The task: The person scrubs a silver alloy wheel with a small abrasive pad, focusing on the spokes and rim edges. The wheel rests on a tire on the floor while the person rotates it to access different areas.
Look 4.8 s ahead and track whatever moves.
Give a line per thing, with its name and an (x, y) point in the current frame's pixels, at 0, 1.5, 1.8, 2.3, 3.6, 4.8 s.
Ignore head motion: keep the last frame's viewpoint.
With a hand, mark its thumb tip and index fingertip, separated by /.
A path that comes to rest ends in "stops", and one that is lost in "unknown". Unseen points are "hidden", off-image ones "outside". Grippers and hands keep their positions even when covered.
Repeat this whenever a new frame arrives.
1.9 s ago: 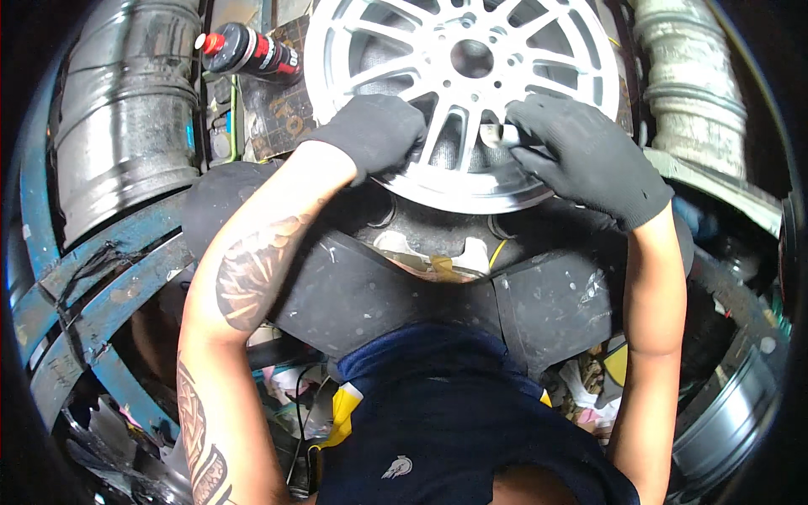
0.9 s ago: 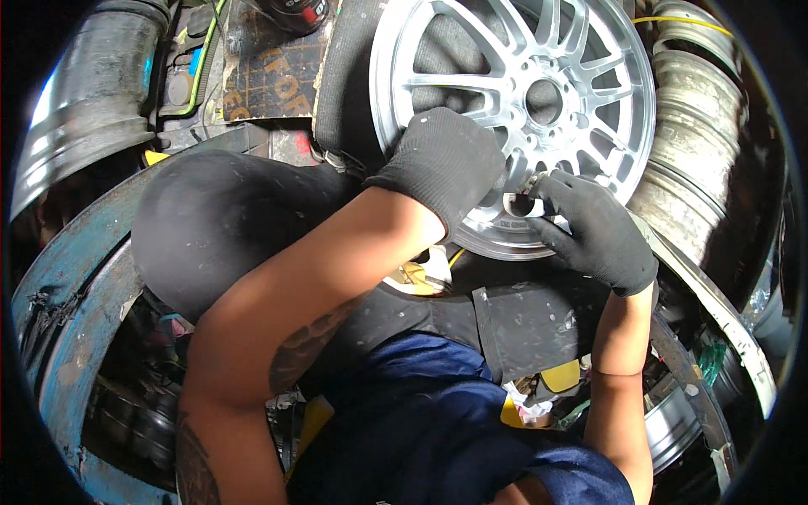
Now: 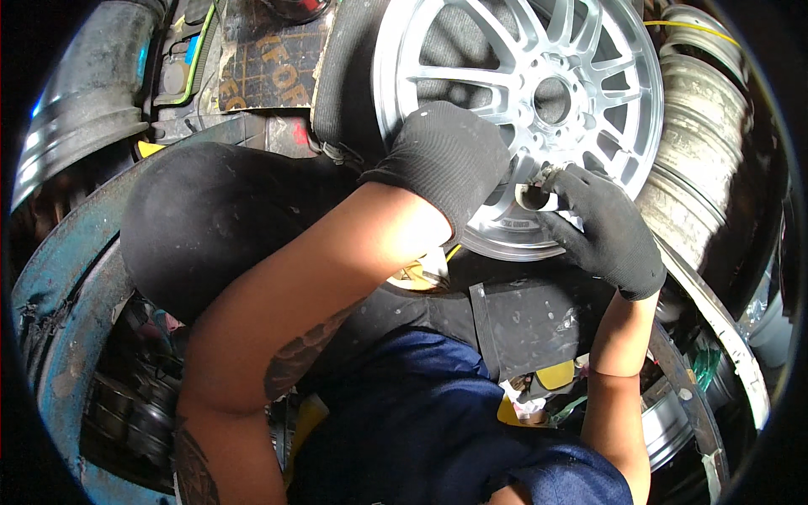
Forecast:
silver alloy wheel: (549, 101) (544, 86) (539, 85) (542, 84) (541, 85) (545, 101)
left hand: (468, 162)/(472, 148) (513, 123)/(510, 118) (520, 127)/(515, 120) (529, 137)/(527, 119) (526, 136)/(523, 127) (478, 145)/(473, 138)
right hand: (549, 219)/(547, 189) (502, 248)/(478, 208) (525, 236)/(499, 198) (514, 271)/(494, 217) (516, 247)/(507, 229) (507, 259)/(484, 213)

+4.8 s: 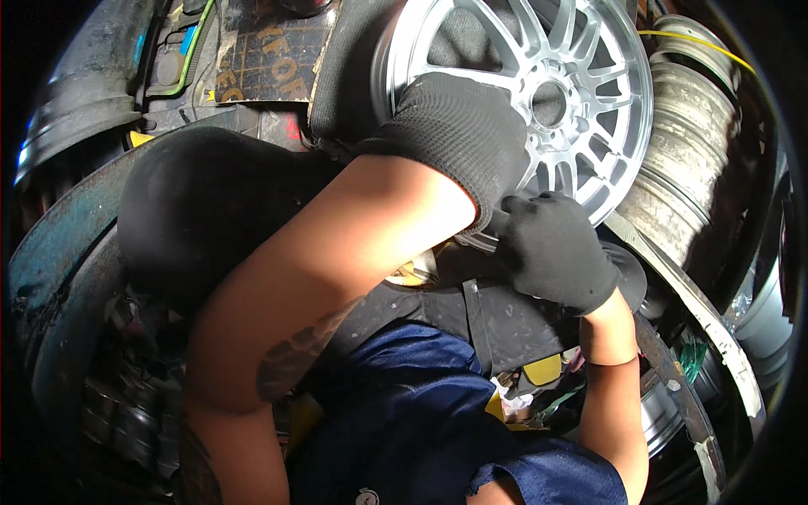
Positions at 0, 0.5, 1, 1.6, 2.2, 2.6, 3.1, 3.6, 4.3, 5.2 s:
small gray abrasive pad: hidden hidden (502, 197) (525, 193) (512, 185) (512, 186) (492, 202) (468, 209) (471, 205) hidden
left hand: (481, 143)/(474, 137) (484, 140)/(477, 136) (467, 176)/(460, 166) (457, 156)/(449, 152) (460, 159)/(460, 149) (463, 153)/(461, 143) (458, 156)/(456, 149) (461, 154)/(460, 147) (464, 152)/(466, 142) (472, 154)/(471, 146)
right hand: (503, 255)/(481, 210) (504, 238)/(485, 208) (527, 229)/(508, 196) (533, 224)/(522, 195) (538, 224)/(521, 185) (535, 223)/(520, 185) (526, 234)/(500, 196) (498, 251)/(474, 206) (501, 249)/(479, 203) (494, 264)/(471, 205)

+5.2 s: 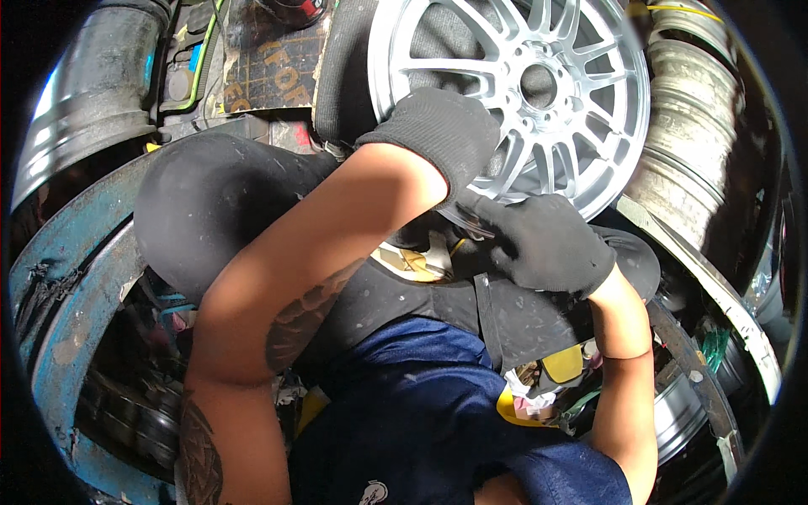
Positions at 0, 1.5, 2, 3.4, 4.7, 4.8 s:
silver alloy wheel: (537, 87) (535, 86) (550, 88) (558, 92) (548, 88) (542, 88)
left hand: (465, 142)/(465, 135) (439, 156)/(434, 136) (472, 255)/(494, 234) (479, 84)/(499, 61) (493, 98)/(492, 90) (482, 81)/(483, 70)
right hand: (497, 251)/(469, 192) (542, 215)/(516, 147) (584, 165)/(575, 116) (631, 172)/(626, 140) (598, 132)/(595, 104) (590, 129)/(587, 108)

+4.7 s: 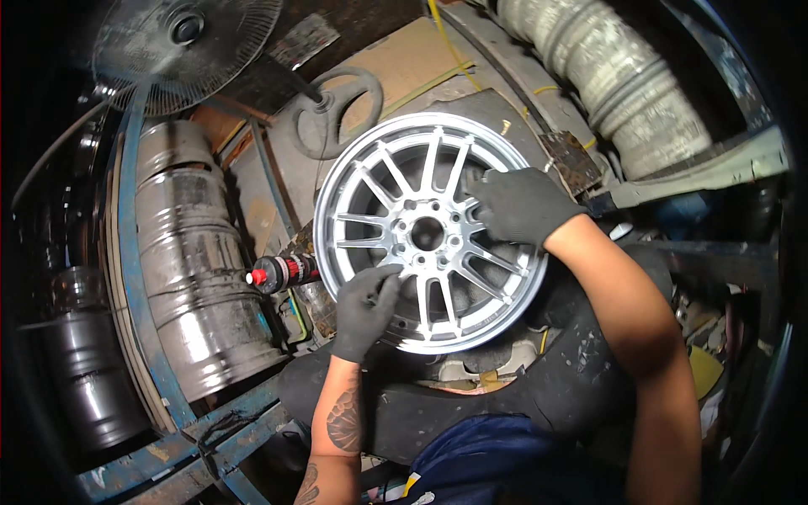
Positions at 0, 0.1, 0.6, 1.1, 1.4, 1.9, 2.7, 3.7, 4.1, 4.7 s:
small gray abrasive pad: hidden hidden hidden hidden hidden hidden hidden hidden (505, 167) (448, 195)
left hand: (396, 279)/(397, 271) (386, 275)/(387, 265) (404, 233)/(384, 198) (407, 226)/(382, 192) (411, 232)/(383, 198) (390, 226)/(376, 217) (513, 276)/(515, 279) (514, 267)/(515, 266) (520, 274)/(522, 273) (492, 264)/(490, 266)
right hand: (484, 215)/(475, 192) (479, 219)/(473, 201) (459, 246)/(452, 231) (464, 241)/(455, 230) (496, 186)/(486, 166) (475, 194)/(469, 186) (502, 194)/(495, 185) (535, 191)/(528, 194) (528, 174)/(514, 170) (447, 187)/(452, 188)

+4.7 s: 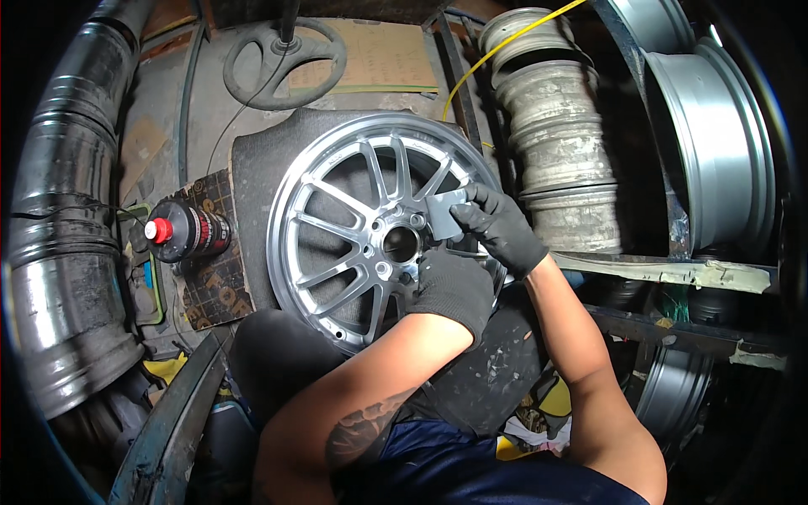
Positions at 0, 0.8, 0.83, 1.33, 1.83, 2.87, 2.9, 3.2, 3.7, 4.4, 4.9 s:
small gray abrasive pad: (446, 213) (429, 191) (428, 191) (410, 186) (408, 187) (428, 170) (426, 171) hidden hidden hidden hidden
left hand: (469, 290)/(457, 291) (473, 296)/(467, 294) (472, 297)/(464, 295) (475, 289)/(467, 285) (468, 302)/(464, 297) (465, 299)/(457, 302) (464, 299)/(456, 302) (461, 307)/(452, 309) (465, 310)/(457, 311) (476, 313)/(463, 312) (467, 306)/(458, 307)
right hand: (454, 208)/(448, 208) (432, 234)/(404, 203) (432, 235)/(403, 204) (416, 215)/(400, 205) (411, 210)/(401, 205) (425, 205)/(402, 186) (423, 207)/(400, 188) (419, 217)/(396, 198) (426, 218)/(397, 202) (428, 235)/(403, 206) (430, 226)/(403, 211)

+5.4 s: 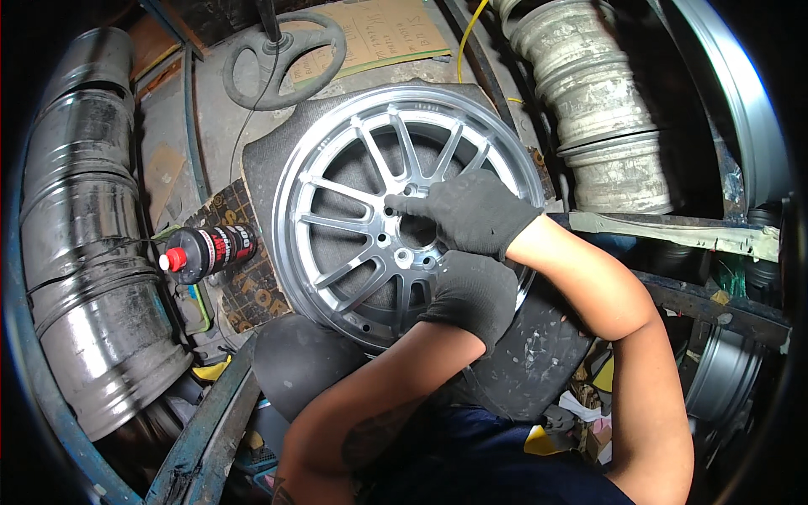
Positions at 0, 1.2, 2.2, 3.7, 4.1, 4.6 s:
silver alloy wheel: (417, 229) (421, 226) (414, 226) (412, 227) (418, 253) (432, 272)
left hand: (496, 288)/(488, 286) (492, 276)/(474, 275) (397, 133)/(373, 110) (397, 148)/(375, 112) (421, 180)/(397, 139) (441, 230)/(430, 181)
right hand: (441, 218)/(401, 203) (458, 181)/(435, 157) (486, 200)/(485, 176) (471, 210)/(473, 209) (463, 252)/(464, 248) (469, 293)/(472, 289)

